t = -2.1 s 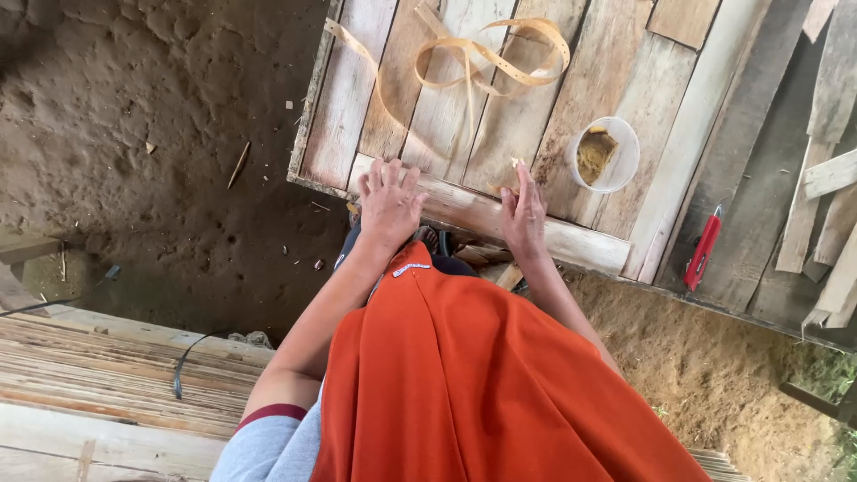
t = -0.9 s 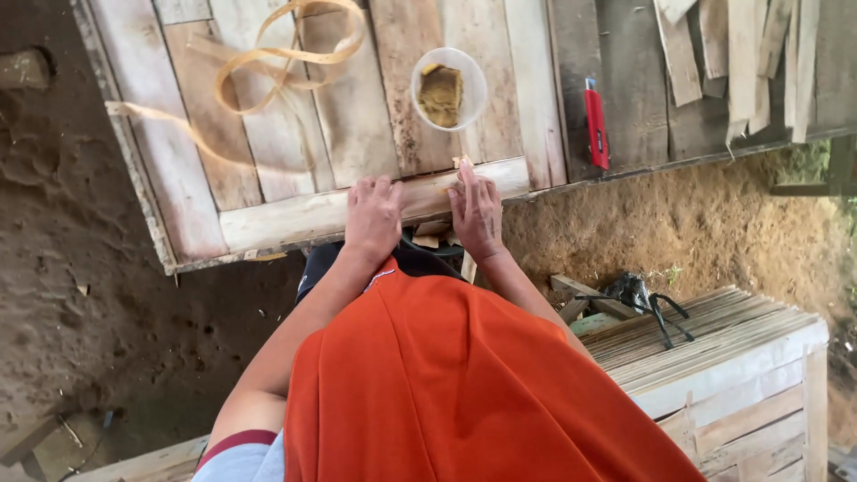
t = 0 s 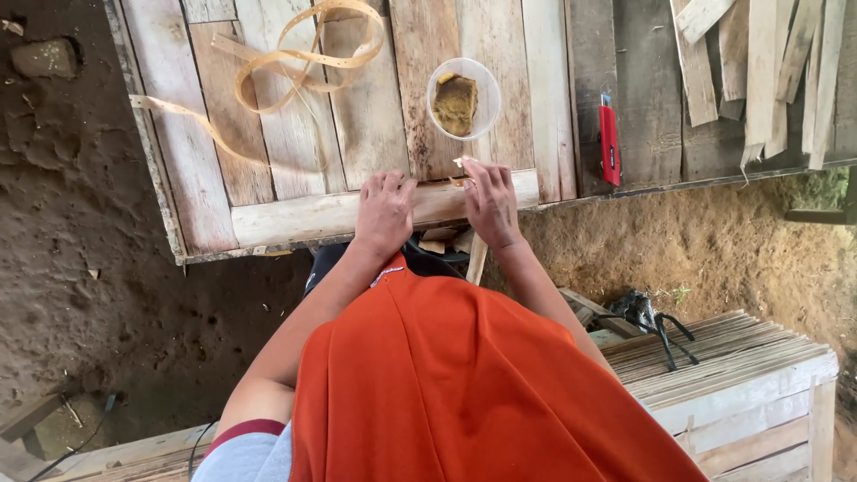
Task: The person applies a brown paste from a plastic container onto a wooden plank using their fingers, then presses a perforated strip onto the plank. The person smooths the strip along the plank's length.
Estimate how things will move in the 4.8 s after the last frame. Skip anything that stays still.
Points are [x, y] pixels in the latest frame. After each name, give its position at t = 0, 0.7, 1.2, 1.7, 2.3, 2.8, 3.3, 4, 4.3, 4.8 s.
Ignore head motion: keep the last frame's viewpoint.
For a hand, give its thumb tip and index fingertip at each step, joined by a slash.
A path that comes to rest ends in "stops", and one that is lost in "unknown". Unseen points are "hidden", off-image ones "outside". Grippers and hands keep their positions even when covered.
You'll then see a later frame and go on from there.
short piece of brown tape: [458, 167] [461, 152] [472, 153] [484, 146] [486, 146] [485, 147] [483, 147] [484, 146] [521, 131] [416, 156]
left hand: [411, 205]/[413, 184] [420, 191]/[419, 162] [412, 179]/[409, 146] [410, 162]/[408, 144] [409, 149]/[409, 138] [405, 154]/[413, 142] [411, 154]/[418, 144] [419, 155]/[419, 148] [413, 137]/[409, 130] [410, 162]/[391, 125]
right hand: [463, 181]/[462, 160] [465, 171]/[462, 147] [477, 167]/[479, 146] [484, 157]/[492, 132] [484, 157]/[493, 132] [482, 157]/[492, 131] [481, 157]/[492, 132] [480, 157]/[492, 131] [520, 146]/[531, 125] [432, 175]/[412, 139]

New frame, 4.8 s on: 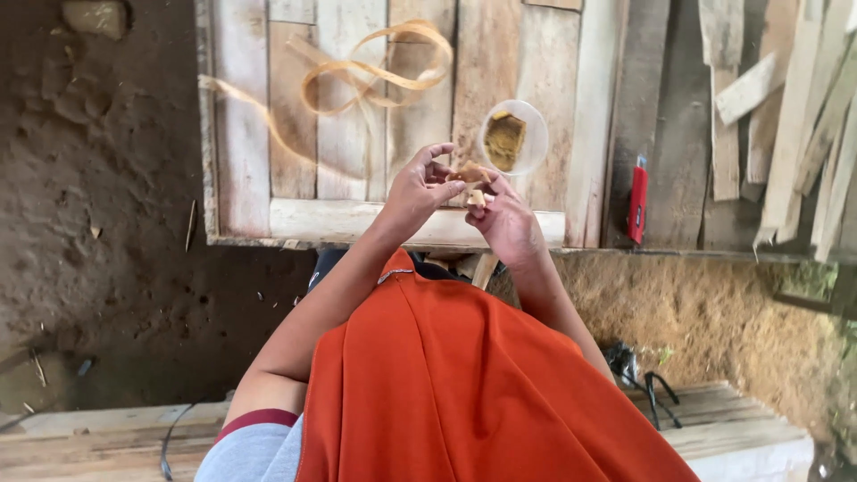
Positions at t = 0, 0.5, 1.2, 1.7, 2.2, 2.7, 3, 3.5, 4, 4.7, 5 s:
short piece of brown tape: [471, 181] [375, 199] [299, 219] [264, 227] [232, 232] [243, 239] [249, 244] [249, 244] [280, 226] [329, 216] [332, 218]
left hand: [464, 186]/[451, 148] [369, 209]/[354, 174] [244, 219]/[239, 195] [237, 235]/[223, 207] [222, 264]/[167, 228] [240, 265]/[220, 229] [247, 260]/[232, 224] [253, 260]/[249, 226] [276, 259]/[282, 227] [283, 161]/[263, 124] [284, 162]/[265, 123]
right hand: [485, 202]/[471, 165] [389, 210]/[371, 183] [310, 218]/[301, 204] [279, 228]/[265, 220] [243, 235]/[243, 235] [243, 240]/[250, 237] [249, 238]/[256, 234] [251, 237]/[258, 236] [284, 220]/[289, 217] [329, 209]/[320, 208] [332, 210]/[321, 209]

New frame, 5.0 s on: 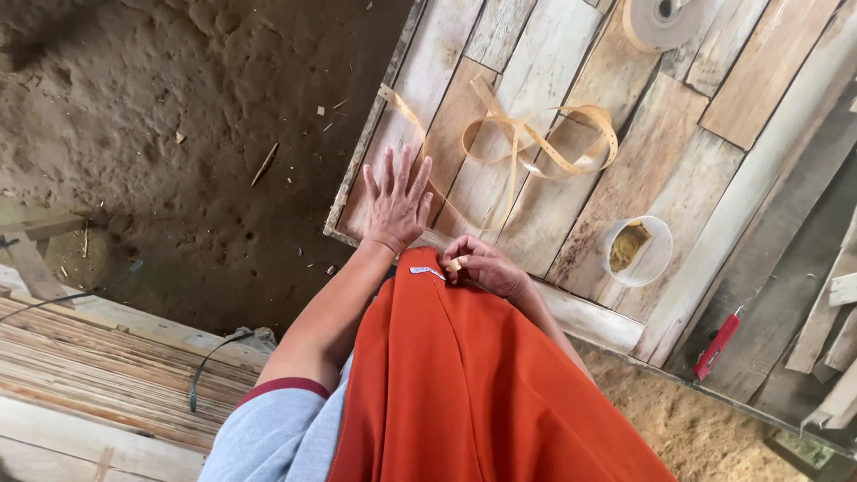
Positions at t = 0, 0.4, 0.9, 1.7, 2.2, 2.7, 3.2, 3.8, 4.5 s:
short piece of brown tape: [454, 266] [458, 262] [455, 261] [595, 298] [648, 343] [679, 343] [672, 350] [639, 342] [641, 343]
left hand: [430, 197]/[431, 160] [346, 174]/[332, 137] [433, 199]/[432, 162] [589, 290]/[578, 305] [651, 349]/[639, 351] [682, 345]/[678, 344] [652, 342]/[648, 330] [638, 370]/[650, 367] [633, 372]/[645, 362]
right hand: [459, 261]/[445, 252] [461, 268]/[455, 262] [459, 260]/[450, 250] [611, 319]/[630, 309] [676, 376]/[693, 364] [728, 380]/[712, 368] [711, 379]/[710, 377] [651, 347]/[654, 349] [670, 348]/[682, 359]

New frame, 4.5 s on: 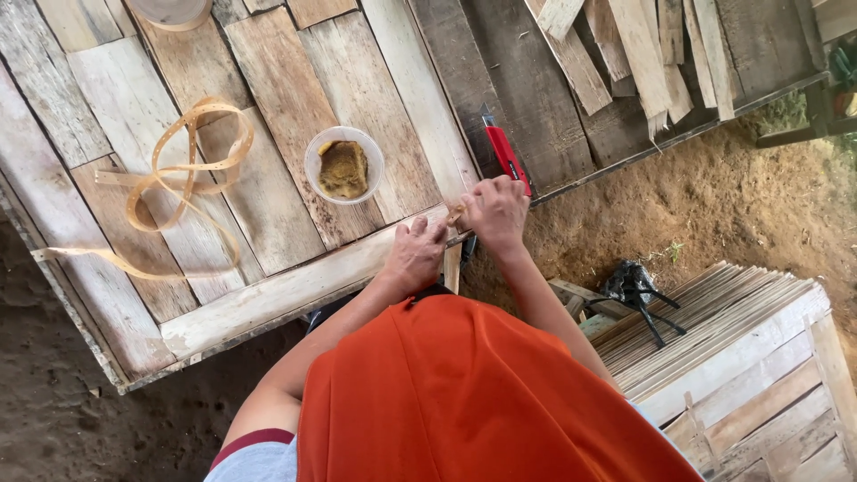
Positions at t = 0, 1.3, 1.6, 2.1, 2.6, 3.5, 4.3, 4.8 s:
long perforated tape strip: [188, 174] [188, 174] [188, 174] [188, 174] [195, 177] [160, 189] [199, 197] [198, 198]
left hand: [443, 251]/[446, 234] [448, 243]/[447, 224] [436, 250]/[432, 245] [279, 266]/[288, 260] [114, 319]/[97, 306] [73, 268]/[82, 260] [433, 224]/[429, 227] [448, 223]/[437, 225]
right hand: [464, 200]/[480, 198] [459, 208]/[482, 192] [466, 196]/[481, 193] [238, 204]/[230, 203] [120, 275]/[127, 267] [97, 215]/[104, 229] [461, 219]/[465, 216] [468, 225]/[475, 231]

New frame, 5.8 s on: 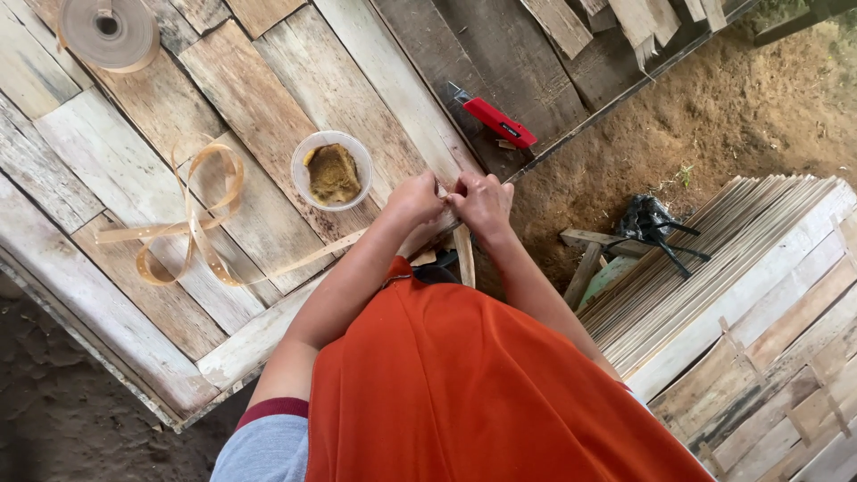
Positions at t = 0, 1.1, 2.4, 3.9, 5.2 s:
long perforated tape strip: [195, 232] [196, 227] [193, 231] [192, 235] [141, 240]
left hand: [445, 206]/[434, 204] [428, 212]/[426, 207] [425, 242]/[418, 240] [397, 230]/[402, 220] [315, 203]/[302, 153]
right hand: [448, 198]/[460, 198] [434, 189]/[457, 195] [393, 202]/[378, 185] [413, 136]/[398, 127] [333, 145]/[348, 153]

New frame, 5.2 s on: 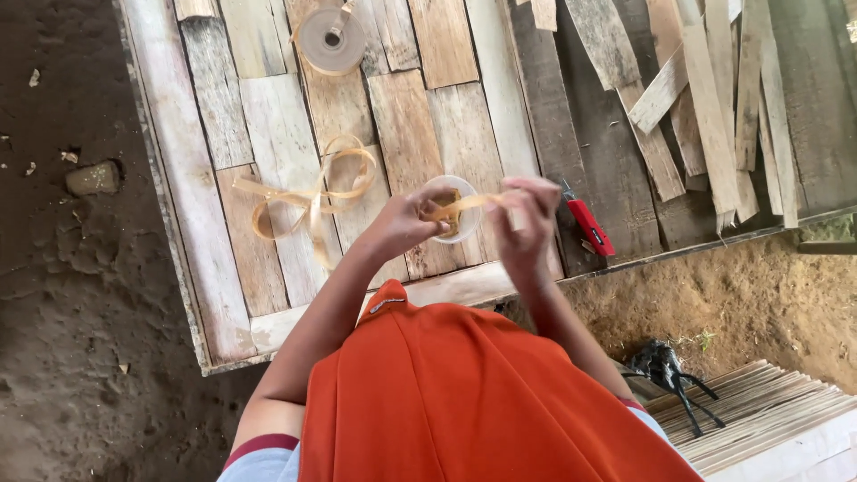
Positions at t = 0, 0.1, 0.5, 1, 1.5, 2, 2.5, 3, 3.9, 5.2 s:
long perforated tape strip: [319, 208] [326, 206] [366, 208] [366, 201] [362, 195] [346, 199] [368, 218] [351, 204] [376, 229] [364, 203]
left hand: [447, 234]/[451, 192] [445, 237]/[452, 219] [400, 229]/[401, 248] [424, 220]/[425, 236] [311, 136]/[336, 162] [434, 214]/[440, 234] [405, 221]/[406, 243] [421, 221]/[423, 237] [364, 228]/[370, 242] [384, 214]/[401, 205]
right hand: [492, 198]/[499, 208] [514, 183]/[521, 193] [578, 151]/[587, 156] [425, 244]/[433, 201] [425, 252]/[429, 209] [450, 184]/[432, 165] [520, 162]/[513, 171] [424, 250]/[424, 213] [400, 230]/[394, 223] [414, 242]/[411, 245]

